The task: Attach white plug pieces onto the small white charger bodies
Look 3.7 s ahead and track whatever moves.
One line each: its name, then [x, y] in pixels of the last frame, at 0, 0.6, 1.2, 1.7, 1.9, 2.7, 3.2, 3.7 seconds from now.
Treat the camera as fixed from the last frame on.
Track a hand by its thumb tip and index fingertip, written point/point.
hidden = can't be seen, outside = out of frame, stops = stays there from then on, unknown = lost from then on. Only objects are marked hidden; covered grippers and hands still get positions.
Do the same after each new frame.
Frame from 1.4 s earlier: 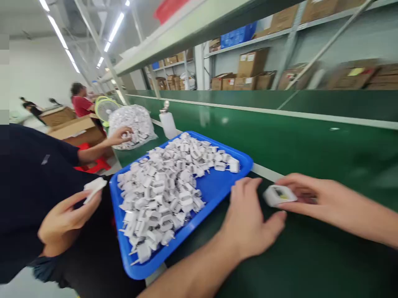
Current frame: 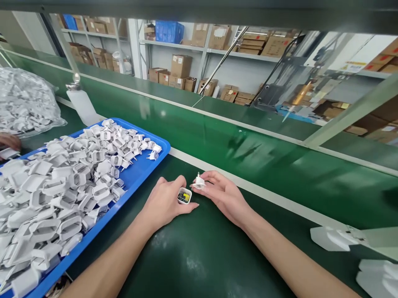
white charger body: [184, 196] [192, 199] [192, 199] [192, 200] [192, 201] [188, 199] [203, 207] [333, 259]
white two-pin plug piece: [200, 181] [194, 191] [198, 189] [195, 194] [194, 195] [191, 195] [208, 202] [352, 258]
left hand: [197, 207]/[183, 194] [199, 207]/[185, 202] [200, 210]/[184, 203] [201, 210]/[185, 203] [200, 210]/[186, 202] [199, 209]/[184, 202] [198, 215]/[194, 197] [195, 215]/[191, 207]
right hand: [203, 186]/[203, 179] [197, 188]/[197, 186] [195, 196]/[193, 189] [195, 193]/[197, 196] [196, 192]/[198, 198] [192, 194]/[193, 198] [209, 201]/[211, 204] [330, 246]/[327, 233]

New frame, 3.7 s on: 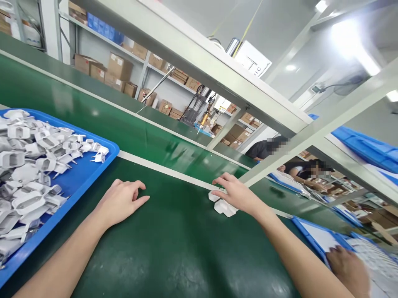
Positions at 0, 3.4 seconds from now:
left hand: [148, 195]/[144, 192] [155, 165]/[148, 170]
right hand: [213, 190]/[212, 186] [76, 148]/[59, 143]

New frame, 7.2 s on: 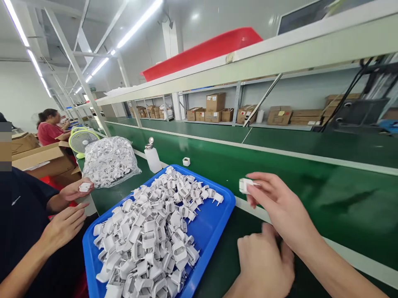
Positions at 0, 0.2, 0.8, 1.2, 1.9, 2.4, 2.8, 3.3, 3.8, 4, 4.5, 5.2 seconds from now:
white two-pin plug piece: [246, 185] [285, 234] [275, 232] [247, 210] [238, 211] [314, 261] [321, 270] [331, 281] [323, 274] [326, 275] [320, 274] outside
white charger body: [186, 161] [186, 161] [186, 161] [186, 161] [268, 242] [287, 263] [314, 291] outside outside outside outside outside
left hand: [293, 248]/[284, 237] [295, 246]/[282, 232] [287, 236]/[277, 233] [251, 211]/[255, 212] [242, 210]/[244, 213] [322, 265]/[306, 258] [347, 279]/[293, 238] outside/[302, 285] outside/[305, 284] outside/[298, 287] outside outside
right hand: [245, 186]/[245, 181] [284, 223]/[285, 223] [292, 215]/[286, 214] [229, 171]/[231, 172] [275, 241]/[275, 234] [324, 267]/[310, 250] unknown

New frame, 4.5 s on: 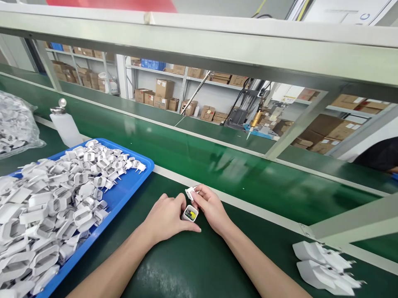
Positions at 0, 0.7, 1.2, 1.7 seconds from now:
white two-pin plug piece: [190, 193] [191, 208] stops
left hand: [199, 228]/[183, 213] [191, 219]/[182, 213] stops
right hand: [191, 190]/[193, 196] [191, 207]/[195, 212] [194, 207]/[194, 214] [194, 206]/[193, 216]

